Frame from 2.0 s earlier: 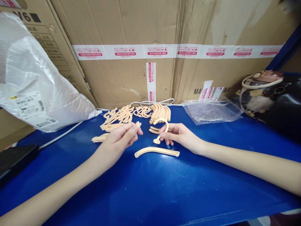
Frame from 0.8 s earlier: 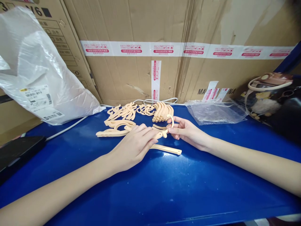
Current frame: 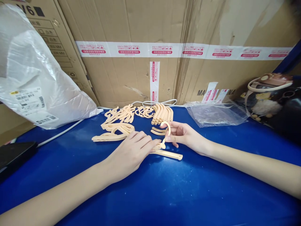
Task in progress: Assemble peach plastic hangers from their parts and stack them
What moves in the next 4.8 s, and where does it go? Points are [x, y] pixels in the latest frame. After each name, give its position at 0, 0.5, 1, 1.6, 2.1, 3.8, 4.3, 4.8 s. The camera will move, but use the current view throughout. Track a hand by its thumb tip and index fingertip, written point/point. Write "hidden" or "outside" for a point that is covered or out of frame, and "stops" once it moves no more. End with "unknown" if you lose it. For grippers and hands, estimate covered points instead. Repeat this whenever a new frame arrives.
peach plastic hanger hook: [168, 130] [169, 129] [161, 119] [159, 120] [161, 123] [156, 112] [160, 106] [159, 111]
peach curved hanger arm: [155, 147] [154, 144] [142, 137] [141, 136] [143, 140] [142, 130] [144, 127] [143, 132]
left hand: [149, 147]/[159, 142] [150, 148]/[158, 140] [139, 141]/[150, 132] [137, 140]/[147, 131] [141, 143]/[148, 136] [144, 135]/[146, 126] [148, 129]/[150, 121] [149, 135]/[150, 128]
right hand: [164, 140]/[160, 128] [163, 137]/[160, 126] [168, 133]/[163, 132] [169, 131]/[165, 136] [170, 133]/[167, 134] unknown

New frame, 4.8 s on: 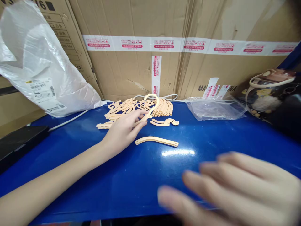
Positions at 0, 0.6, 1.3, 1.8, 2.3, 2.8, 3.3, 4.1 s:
peach plastic hanger hook: [157, 100] [148, 111] [150, 113] [152, 114] [152, 116] [154, 116] [154, 115] [160, 121]
peach curved hanger arm: [142, 119] [132, 141] [129, 146] [130, 148] [128, 149] [128, 150] [132, 148] [137, 142]
peach curved hanger arm: [157, 139] [159, 135] [162, 133] [164, 135] [163, 139] [162, 140] [162, 140] [169, 132]
left hand: [147, 122]/[149, 117] [150, 124]/[150, 127] [151, 125]/[155, 126] [153, 130]/[157, 132] [152, 131]/[156, 137] [152, 133]/[157, 136] [153, 133]/[158, 135] [156, 140]/[150, 147]

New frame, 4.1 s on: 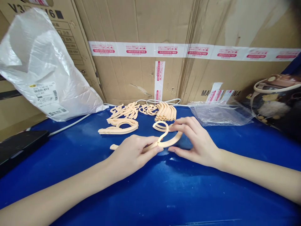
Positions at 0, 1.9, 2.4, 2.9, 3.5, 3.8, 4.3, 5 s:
peach plastic hanger hook: [166, 127] [163, 130] [162, 132] [168, 131] [190, 132] [186, 133] [175, 132] hidden
peach curved hanger arm: [141, 149] [160, 147] [159, 146] [168, 143] [192, 145] [187, 145] [174, 140] [168, 140]
peach curved hanger arm: [175, 139] [163, 123] [160, 125] [167, 122] [183, 120] [178, 125] [169, 125] [165, 132]
small peach hanger clip: [159, 129] [159, 129] [159, 129] [159, 129] [175, 129] [158, 136] [150, 145] [147, 145]
small peach hanger clip: [160, 126] [160, 126] [160, 126] [160, 126] [177, 125] [160, 134] [152, 143] [133, 160]
right hand: [170, 148]/[170, 132] [174, 136]/[170, 135] [174, 138]/[169, 137] [181, 134]/[174, 131] [198, 139]/[190, 130] [189, 137]/[185, 133] [175, 133]/[174, 133] [167, 147]/[163, 137]

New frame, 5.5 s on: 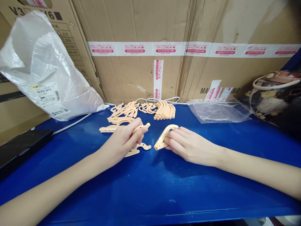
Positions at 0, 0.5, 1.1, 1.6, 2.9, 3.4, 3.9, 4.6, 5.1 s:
peach plastic hanger hook: hidden [167, 126] [154, 133] [169, 126] [170, 124] [171, 115] [167, 120] stops
peach curved hanger arm: [162, 145] [163, 151] [163, 159] [165, 142] [165, 144] [167, 129] [163, 135] stops
peach curved hanger arm: [164, 133] [160, 137] [151, 123] [167, 123] [171, 119] [172, 111] [168, 115] stops
small peach hanger clip: [142, 128] [139, 131] [135, 124] [144, 128] [151, 144] [154, 129] [151, 135] [149, 136] [152, 135]
left hand: [147, 128]/[141, 139] [152, 130]/[153, 137] [154, 130]/[140, 135] [150, 130]/[144, 140] [160, 149]/[146, 152] [159, 134]/[148, 136] [159, 141]/[144, 139] [155, 139]/[143, 139] [153, 137]/[141, 139]
right hand: [167, 147]/[165, 144] [169, 148]/[163, 145] [169, 154]/[163, 153] [169, 145]/[168, 144] [167, 148]/[165, 141] [168, 134]/[167, 132] [163, 139]/[162, 135] stops

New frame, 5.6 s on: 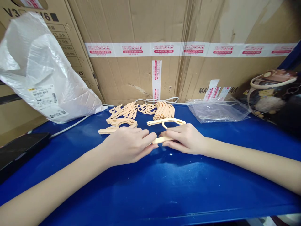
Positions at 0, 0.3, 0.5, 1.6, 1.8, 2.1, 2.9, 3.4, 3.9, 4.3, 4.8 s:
peach plastic hanger hook: [164, 123] [168, 121] [164, 121] [160, 115] [161, 115] [158, 125] [165, 125] [166, 142] [166, 159] [159, 148] [154, 143]
peach curved hanger arm: [163, 139] [167, 139] [166, 136] [155, 152] [159, 148] [161, 146] [160, 141] [148, 129] [155, 159] [147, 157] [156, 135]
peach curved hanger arm: [165, 120] [166, 115] [165, 115] [167, 109] [166, 108] [160, 118] [161, 120] [152, 110] [169, 153] [165, 154] [156, 149]
small peach hanger clip: [149, 138] [147, 140] [145, 139] [147, 152] [147, 148] hidden hidden hidden hidden [153, 137] [158, 136]
small peach hanger clip: [147, 149] [147, 149] [147, 149] hidden hidden hidden hidden [140, 143] [200, 127] [184, 133] [175, 141]
left hand: [156, 144]/[146, 143] [154, 142]/[143, 142] [153, 139]/[141, 140] [156, 146]/[151, 136] [158, 163]/[150, 150] [150, 147]/[152, 148] [149, 142]/[155, 140] [145, 132]/[151, 129] [151, 144]/[157, 153] [156, 143]/[155, 136] [149, 141]/[149, 142]
right hand: [165, 144]/[161, 139] [175, 121]/[172, 126] [173, 116]/[171, 126] [169, 122]/[166, 123] [172, 123]/[167, 124] [172, 129]/[166, 132] [172, 120]/[166, 123] [153, 142]/[152, 142] [189, 112]/[185, 116] [178, 138]/[173, 131] [177, 144]/[169, 141]

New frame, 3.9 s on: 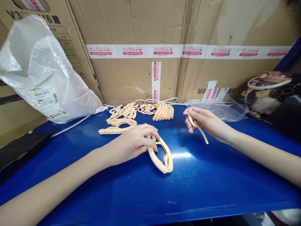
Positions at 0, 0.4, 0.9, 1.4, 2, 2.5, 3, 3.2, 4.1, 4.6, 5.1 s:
peach plastic hanger hook: [165, 158] [158, 147] [154, 143] hidden hidden hidden hidden hidden hidden hidden hidden
peach curved hanger arm: [154, 158] [147, 156] [155, 134] [152, 129] [148, 128] [151, 128] [151, 127] [151, 127] [153, 128] stops
peach curved hanger arm: [168, 153] [164, 154] [156, 149] [154, 150] [162, 143] [164, 142] [164, 141] [164, 141] [166, 143] stops
small peach hanger clip: [198, 127] [182, 132] [174, 140] [174, 137] [176, 137] [178, 138] [178, 137] [178, 137] [177, 141] stops
left hand: [151, 144]/[157, 152] [156, 143]/[154, 136] [148, 141]/[149, 142] [155, 140]/[154, 137] [165, 146]/[160, 149] [166, 146]/[167, 148] [165, 146]/[169, 144] [165, 145]/[167, 145] [166, 147]/[169, 145] [166, 148]/[167, 148] [166, 148]/[167, 150]
right hand: [187, 112]/[184, 116] [177, 138]/[173, 131] [176, 144]/[168, 141] [176, 141]/[170, 139] [175, 139]/[176, 146] [173, 143]/[178, 148] [173, 141]/[178, 146] [173, 140]/[177, 145] [174, 143]/[179, 146] stops

